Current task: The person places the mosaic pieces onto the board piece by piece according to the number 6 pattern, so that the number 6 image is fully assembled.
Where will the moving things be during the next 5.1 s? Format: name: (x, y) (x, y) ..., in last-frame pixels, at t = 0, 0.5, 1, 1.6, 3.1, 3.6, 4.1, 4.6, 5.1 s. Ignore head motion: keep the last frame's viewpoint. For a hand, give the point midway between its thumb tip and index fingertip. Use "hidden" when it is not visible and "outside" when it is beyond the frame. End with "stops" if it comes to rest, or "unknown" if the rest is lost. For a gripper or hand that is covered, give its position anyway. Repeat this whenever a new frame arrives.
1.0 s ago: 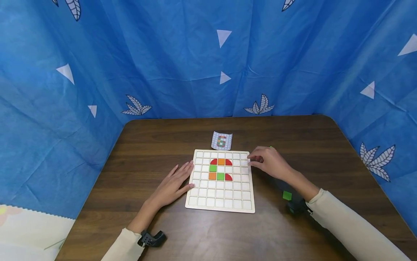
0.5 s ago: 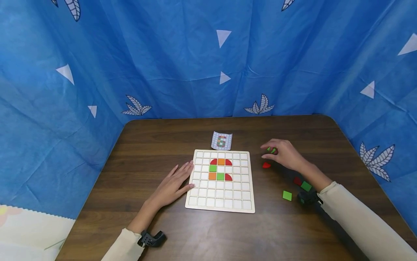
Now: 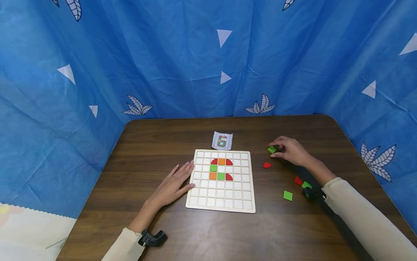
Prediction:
green square tile: (272, 149) (272, 152) (272, 152) (269, 152) (233, 181) (230, 185) stops
right hand: (271, 152) (273, 152) (274, 154) (272, 154) (233, 186) (230, 190) stops

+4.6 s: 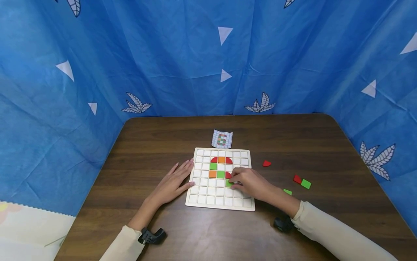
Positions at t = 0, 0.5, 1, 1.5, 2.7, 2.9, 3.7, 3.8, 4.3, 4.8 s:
red quarter-circle tile: (267, 164) (267, 164) (267, 164) hidden (267, 164) (266, 164) (267, 162) (267, 162) (266, 163) (258, 166)
right hand: (230, 189) (230, 187) (232, 182) (255, 166) (266, 167) (265, 167) (269, 165) (268, 164) (267, 165) (260, 170)

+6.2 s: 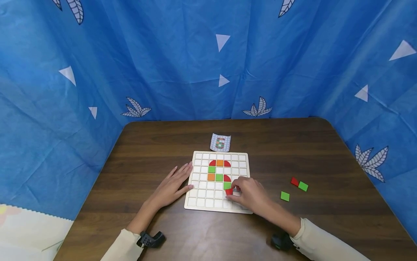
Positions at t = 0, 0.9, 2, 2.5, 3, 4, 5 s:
right hand: (229, 197) (228, 199) (239, 191) (256, 191) (268, 193) (290, 200) (288, 202)

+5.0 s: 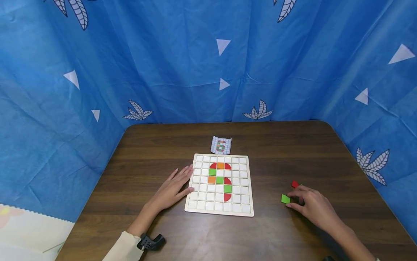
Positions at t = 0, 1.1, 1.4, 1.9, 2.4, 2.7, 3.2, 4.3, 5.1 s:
green square tile: (285, 199) (274, 192) (267, 191) (255, 194) (245, 197) (238, 196) (229, 196) (221, 195) (220, 196)
right hand: (289, 204) (277, 197) (269, 196) (256, 198) (247, 201) (240, 200) (229, 201) (221, 199) (220, 200)

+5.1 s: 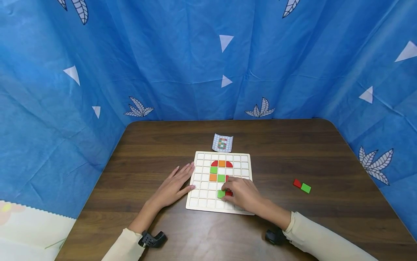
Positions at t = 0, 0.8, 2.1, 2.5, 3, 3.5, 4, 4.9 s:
right hand: (222, 198) (221, 198) (238, 185) (249, 185) (270, 182) (292, 181) (299, 186) (300, 187)

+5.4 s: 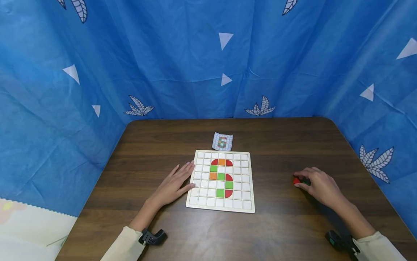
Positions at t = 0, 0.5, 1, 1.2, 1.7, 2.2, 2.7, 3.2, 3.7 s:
red quarter-circle tile: (296, 181) (296, 181) (296, 180) (297, 183) (286, 184) (269, 184) (253, 185) (238, 187) (226, 188)
right hand: (297, 184) (297, 184) (297, 183) (297, 183) (289, 183) (273, 183) (255, 183) (239, 185) (226, 186)

